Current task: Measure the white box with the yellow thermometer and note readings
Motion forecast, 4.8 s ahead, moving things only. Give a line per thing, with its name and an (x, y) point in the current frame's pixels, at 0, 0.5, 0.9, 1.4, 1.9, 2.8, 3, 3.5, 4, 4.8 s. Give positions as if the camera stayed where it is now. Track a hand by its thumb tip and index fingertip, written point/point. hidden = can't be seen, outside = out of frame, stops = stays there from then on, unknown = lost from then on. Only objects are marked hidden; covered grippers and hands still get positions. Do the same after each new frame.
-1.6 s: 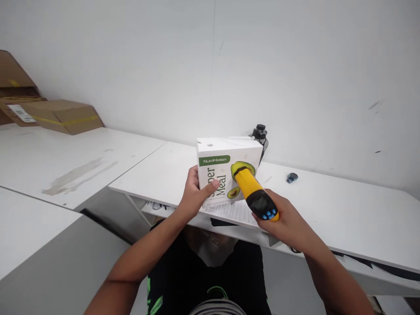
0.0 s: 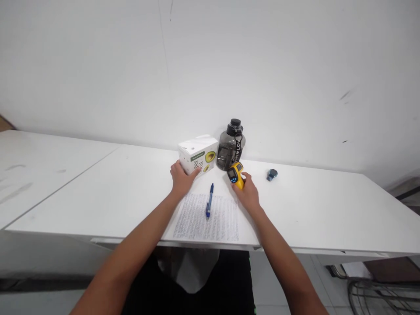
blue pen: (209, 201) (209, 201) (209, 201) (224, 202) (230, 193) (241, 192) stops
left hand: (200, 169)/(183, 161) (199, 171)/(184, 161) (199, 170)/(184, 160) (199, 170)/(185, 161) (216, 190)/(214, 187) (215, 191)/(216, 193) (215, 191)/(216, 193) (215, 192)/(217, 193) (215, 192)/(217, 194) (218, 194)/(218, 193)
right hand: (232, 184)/(240, 173) (239, 186)/(242, 174) (225, 196)/(209, 191) (218, 192)/(223, 178) (227, 186)/(229, 182) (225, 189)/(232, 198) stops

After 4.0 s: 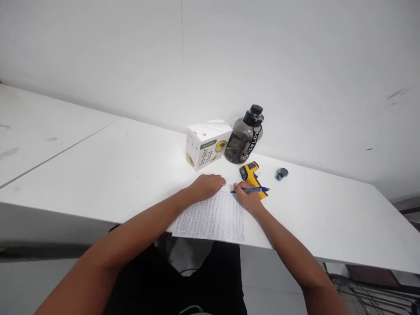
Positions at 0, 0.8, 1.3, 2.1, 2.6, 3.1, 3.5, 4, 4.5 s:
white avocado meal box: (208, 145) (208, 145) (208, 145) (209, 141) (200, 138) (201, 148) (186, 267) hidden hidden
yellow infrared thermometer: (251, 178) (251, 178) (251, 178) (251, 178) (249, 169) (255, 174) outside hidden hidden
blue pen: (251, 190) (251, 188) (251, 195) (224, 176) stops
left hand: (221, 185)/(222, 187) (224, 187)/(223, 186) (221, 173)/(218, 156) (207, 161)/(188, 144) (204, 156)/(185, 145) (199, 148)/(191, 146) outside/(141, 236) unknown
right hand: (234, 183)/(239, 195) (234, 183)/(240, 194) (235, 182)/(234, 182) (240, 180)/(238, 171) (246, 179)/(257, 172) (253, 180)/(261, 174) outside unknown

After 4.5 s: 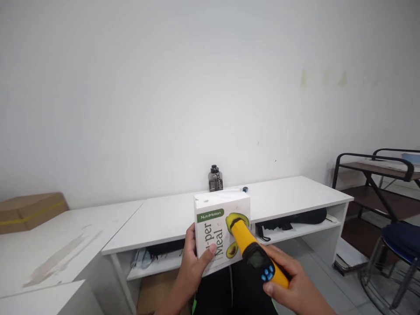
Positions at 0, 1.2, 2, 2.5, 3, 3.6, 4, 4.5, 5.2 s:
white avocado meal box: (222, 230) (191, 192) (183, 202) (182, 202) (182, 201) (190, 192) stops
yellow infrared thermometer: (256, 255) (229, 213) (225, 214) (237, 200) (233, 197) stops
blue pen: (215, 205) (215, 205) (215, 205) (215, 205) (215, 205) (214, 204) (230, 202) stops
left hand: (213, 243)/(201, 225) (194, 200)/(180, 198) (188, 216)/(172, 213) (187, 216)/(170, 212) (186, 216)/(168, 213) (194, 203)/(179, 200) (195, 203)/(181, 198) stops
right hand: (261, 287)/(252, 246) (226, 220)/(227, 218) (223, 221)/(225, 216) (237, 209)/(240, 201) (232, 202)/(236, 196) (221, 202)/(221, 202) (221, 197)/(220, 203) (217, 201)/(222, 207) (217, 201)/(223, 206)

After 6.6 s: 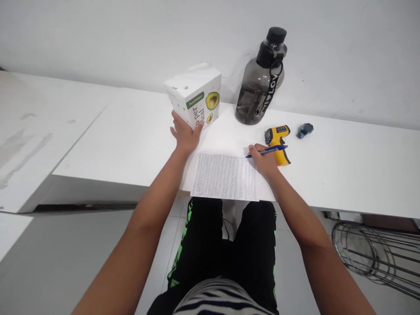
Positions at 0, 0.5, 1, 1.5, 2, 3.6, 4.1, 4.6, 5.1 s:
white avocado meal box: (195, 97) (195, 97) (195, 97) (195, 97) (195, 97) (181, 132) (194, 300) (205, 300) (209, 283)
yellow infrared thermometer: (278, 143) (278, 143) (278, 143) (278, 143) (278, 143) (280, 145) outside hidden hidden
blue pen: (267, 151) (267, 151) (265, 155) (254, 156) (235, 149) stops
left hand: (202, 125)/(175, 106) (203, 124)/(176, 105) (203, 124)/(175, 106) (202, 125)/(175, 105) (203, 124)/(175, 105) (183, 139)/(173, 136) (171, 291)/(168, 239) (182, 297)/(170, 244) (185, 290)/(174, 238)
right hand: (249, 146)/(254, 157) (250, 147)/(254, 158) (249, 143)/(245, 149) (246, 149)/(245, 139) (246, 150)/(244, 140) (275, 154)/(282, 144) outside/(261, 300) outside/(264, 307) outside/(267, 306)

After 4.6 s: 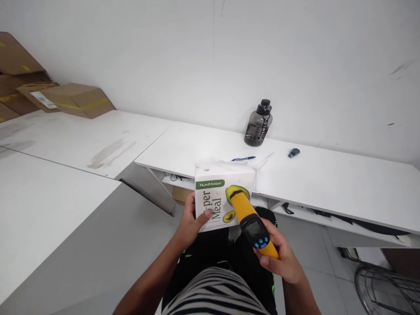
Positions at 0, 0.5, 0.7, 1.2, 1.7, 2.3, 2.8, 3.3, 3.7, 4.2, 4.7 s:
white avocado meal box: (223, 198) (224, 197) (224, 196) (209, 186) (201, 183) (202, 184) (200, 159) (218, 138) (227, 127) stops
yellow infrared thermometer: (251, 224) (248, 221) (248, 221) (261, 199) (271, 199) (269, 198) (271, 172) (269, 151) (263, 148) stops
blue pen: (243, 158) (243, 158) (243, 158) (243, 158) (243, 158) (243, 158) (243, 158) (243, 158) (243, 158) (266, 168) (264, 160)
left hand: (210, 209)/(202, 194) (211, 209)/(203, 194) (210, 209)/(204, 194) (201, 199)/(194, 191) (194, 196)/(188, 189) (194, 197)/(188, 189) (201, 172)/(189, 168) unknown
right hand: (260, 259)/(251, 219) (262, 255)/(252, 218) (261, 256)/(252, 218) (257, 230)/(257, 210) (260, 222)/(263, 210) (259, 221)/(262, 211) (264, 183)/(274, 176) (262, 162)/(268, 156) (258, 159)/(255, 152) (252, 155)/(250, 158) (251, 154)/(252, 164)

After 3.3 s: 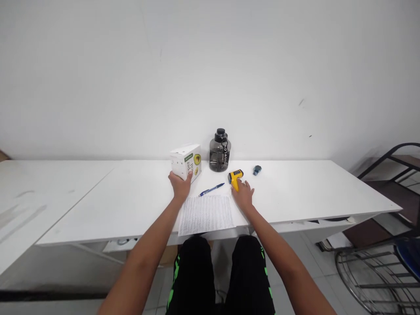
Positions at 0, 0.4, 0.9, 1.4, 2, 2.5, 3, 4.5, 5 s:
white avocado meal box: (178, 176) (187, 160) (188, 162) (188, 162) (188, 162) (188, 162) (188, 162) (188, 162) (184, 162)
blue pen: (211, 189) (211, 189) (237, 194) (233, 186) (232, 185) (232, 185) (232, 185) (225, 194) (213, 196)
right hand: (233, 187)/(236, 179) (228, 185)/(223, 179) (221, 184)/(219, 187) (219, 183)/(223, 193) (219, 185)/(224, 193) (219, 185)/(225, 192) (219, 185)/(225, 193) (219, 188)/(216, 183) (218, 190)/(213, 183)

